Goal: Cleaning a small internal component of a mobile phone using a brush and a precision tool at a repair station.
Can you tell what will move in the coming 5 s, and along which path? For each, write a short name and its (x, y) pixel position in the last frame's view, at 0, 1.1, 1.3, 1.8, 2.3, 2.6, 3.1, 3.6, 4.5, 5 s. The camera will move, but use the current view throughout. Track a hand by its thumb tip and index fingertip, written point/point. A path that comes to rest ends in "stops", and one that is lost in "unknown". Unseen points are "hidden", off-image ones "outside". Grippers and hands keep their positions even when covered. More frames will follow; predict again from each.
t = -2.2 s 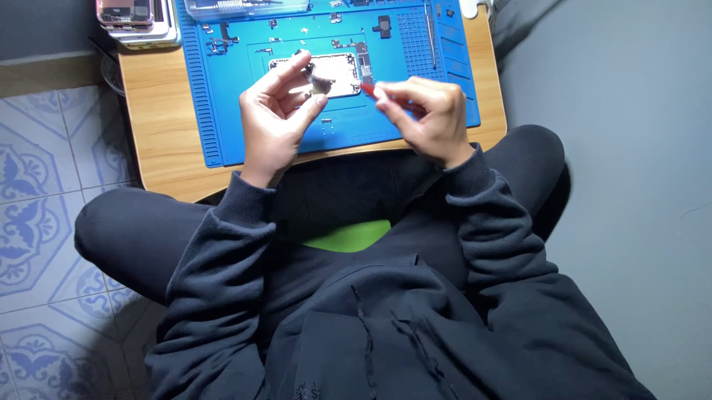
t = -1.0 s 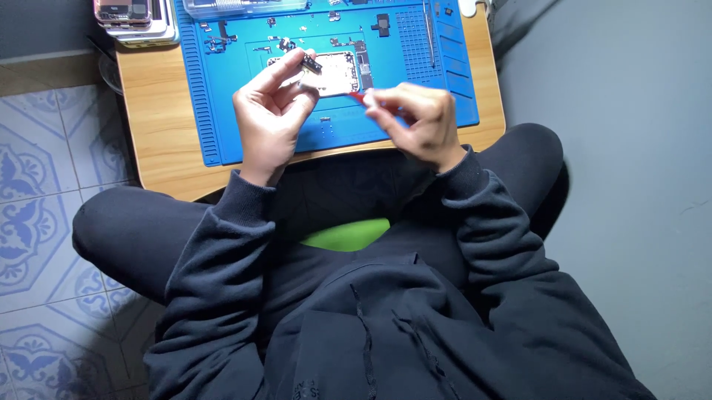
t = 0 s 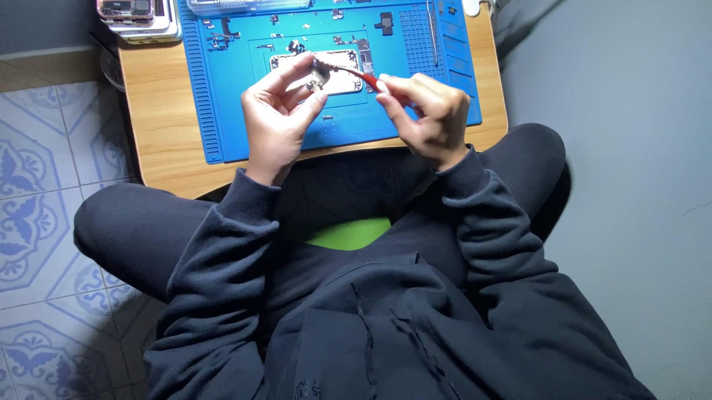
red and white toothbrush: (370, 80) (367, 91) (370, 81) (369, 83) (369, 81) (370, 82) (371, 82) (368, 85) (369, 82) (383, 92)
small black flex cable component: (317, 76) (317, 71) (317, 73) (317, 76) (316, 77) (316, 74) (318, 76) (317, 77) (322, 77) (340, 86)
left hand: (328, 93)/(312, 55) (328, 91)/(310, 54) (329, 91)/(309, 53) (327, 92)/(310, 53) (328, 91)/(310, 52) (326, 91)/(308, 50) (328, 94)/(311, 52) (328, 92)/(311, 53) (326, 100)/(319, 58) (341, 114)/(338, 66)
right hand: (377, 97)/(378, 84) (375, 104)/(376, 91) (376, 98)/(375, 90) (375, 100)/(375, 90) (378, 98)/(380, 85) (376, 100)/(376, 85) (376, 98)/(374, 84) (374, 101)/(373, 87) (383, 86)/(379, 74) (396, 100)/(389, 81)

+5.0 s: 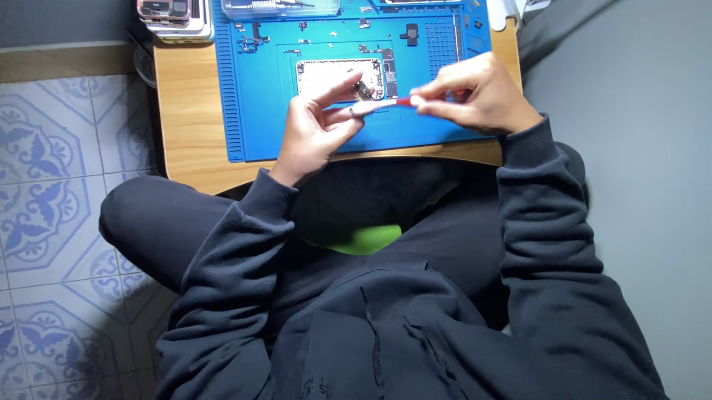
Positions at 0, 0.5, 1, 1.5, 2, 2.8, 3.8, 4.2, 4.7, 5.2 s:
red and white toothbrush: (405, 102) (406, 101) (410, 90) (411, 84) (412, 82) (413, 84) (413, 84) (405, 99) (389, 92) (385, 98)
small black flex cable component: (363, 94) (362, 95) (366, 99) (366, 101) (366, 100) (369, 102) (368, 102) (358, 91) (349, 76) (338, 71)
left hand: (362, 122)/(363, 75) (363, 124)/(364, 76) (365, 123)/(361, 71) (365, 128)/(351, 62) (363, 124)/(350, 64) (370, 128)/(364, 71) (366, 124)/(359, 71) (359, 121)/(351, 69) (354, 106)/(334, 55) (349, 100)/(323, 49)
right hand: (418, 111)/(411, 92) (420, 111)/(415, 96) (420, 104)/(416, 88) (417, 93)/(418, 87) (419, 94)/(417, 88) (419, 95)/(418, 90) (421, 97)/(420, 81) (413, 100)/(412, 92) (397, 105)/(397, 93) (392, 110)/(393, 94)

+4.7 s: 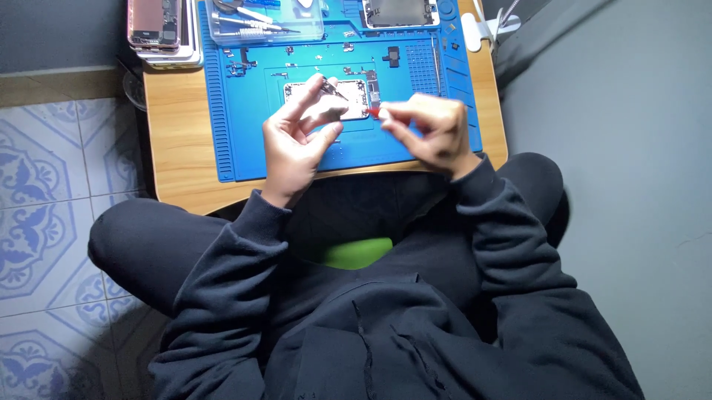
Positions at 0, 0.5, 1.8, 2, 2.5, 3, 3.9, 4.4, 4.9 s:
red and white toothbrush: (374, 112) (370, 118) (380, 114) (384, 108) (385, 107) (381, 111) (382, 110) (381, 120) (398, 103)
small black flex cable component: (335, 98) (325, 93) (342, 108) (344, 110) (345, 112) (342, 116) stops
left hand: (341, 126)/(321, 79) (336, 120)/(310, 74) (345, 124)/(332, 86) stops
right hand: (382, 124)/(381, 112) (378, 129)/(378, 114) (388, 123)/(387, 111) (390, 119)/(389, 109) (392, 117)/(393, 105) (388, 121)/(390, 108) (389, 118)/(390, 106) (390, 123)/(392, 111) (403, 115)/(402, 107)

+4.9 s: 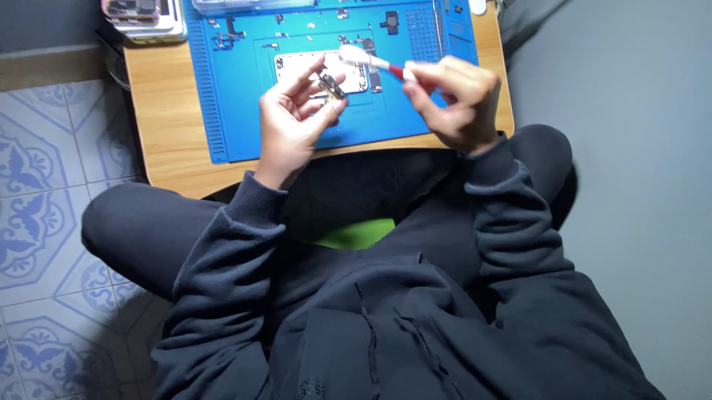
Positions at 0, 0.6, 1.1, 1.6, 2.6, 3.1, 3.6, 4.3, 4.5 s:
red and white toothbrush: (397, 72) (392, 76) (385, 77) (381, 78) (375, 94) (374, 91) (378, 82) (375, 90) (371, 97)
small black flex cable component: (333, 88) (332, 87) (333, 88) (334, 88) (325, 72) stops
left hand: (345, 104)/(325, 58) (344, 104)/(327, 63) (346, 105)/(326, 63) (345, 104)/(327, 61) (329, 90)/(306, 45) stops
right hand: (402, 86)/(401, 77) (399, 87)/(397, 83) (393, 87)/(392, 81) (390, 88)/(392, 78) (385, 100)/(385, 88) (383, 102)/(384, 88) (384, 99)/(386, 89) (382, 100)/(383, 87) (381, 104)/(382, 92)

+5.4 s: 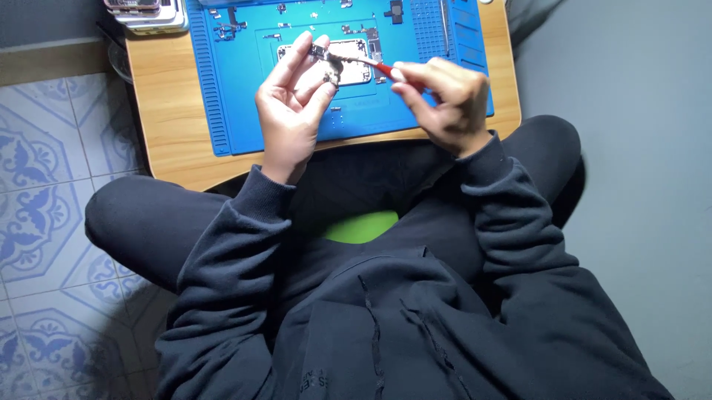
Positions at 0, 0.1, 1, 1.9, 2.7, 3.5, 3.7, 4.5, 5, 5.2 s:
red and white toothbrush: (385, 70) (382, 80) (384, 68) (379, 79) (378, 85) outside outside outside outside outside
small black flex cable component: (329, 63) (328, 58) (329, 60) (340, 65) (332, 61) (323, 58) (316, 60) (267, 54) (238, 61) (244, 64)
metal tweezers: (446, 24) (446, 24) (446, 24) (446, 24) (446, 24) (446, 24) (446, 24) (446, 24) (446, 24) outside
left hand: (336, 84)/(308, 35) (336, 82)/(307, 35) (337, 85)/(309, 35) (346, 91)/(323, 41) (339, 86)/(311, 38) (326, 70)/(314, 35) (319, 72)/(308, 37) (262, 47)/(259, 28) (233, 65)/(239, 51) (240, 68)/(243, 55)
right hand: (391, 85)/(394, 73) (391, 90)/(393, 79) (389, 87)/(393, 73) (385, 88)/(387, 73) (388, 92)/(389, 80) (513, 20)/(508, 15) (502, 10)/(504, 10) outside/(500, 0) outside outside/(451, 1)

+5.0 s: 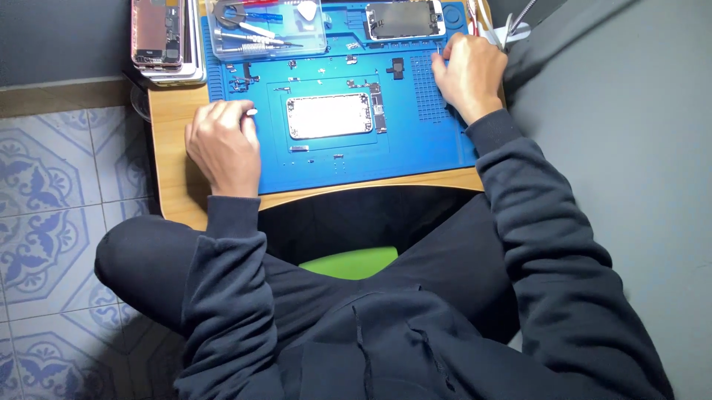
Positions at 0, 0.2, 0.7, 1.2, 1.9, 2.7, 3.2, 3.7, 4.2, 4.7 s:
small black flex cable component: (249, 113) (255, 115) (261, 119) (259, 107) (280, 108) (309, 128) (337, 140) (333, 140) (340, 148) (346, 152)
metal tweezers: (438, 53) (437, 58) (441, 57) (357, 50) (343, 55) (356, 108) (372, 131) (363, 139) (363, 144) (364, 147)
left hand: (245, 116)/(251, 105) (251, 119)/(254, 107) (256, 122)/(258, 113) (254, 111)/(257, 101) (285, 111)/(272, 89) (318, 128)/(321, 123) (334, 136)/(324, 111) (338, 138)/(335, 138) (339, 139)/(337, 132) (338, 139)/(340, 132)
right hand: (435, 52)/(449, 58) (438, 53)/(449, 59) (444, 48)/(448, 53) (354, 44)/(356, 41) (344, 50)/(349, 48) (362, 101)/(360, 98) (369, 124)/(365, 122) (367, 136)/(362, 132) (366, 142)/(363, 139) (364, 144)/(360, 140)

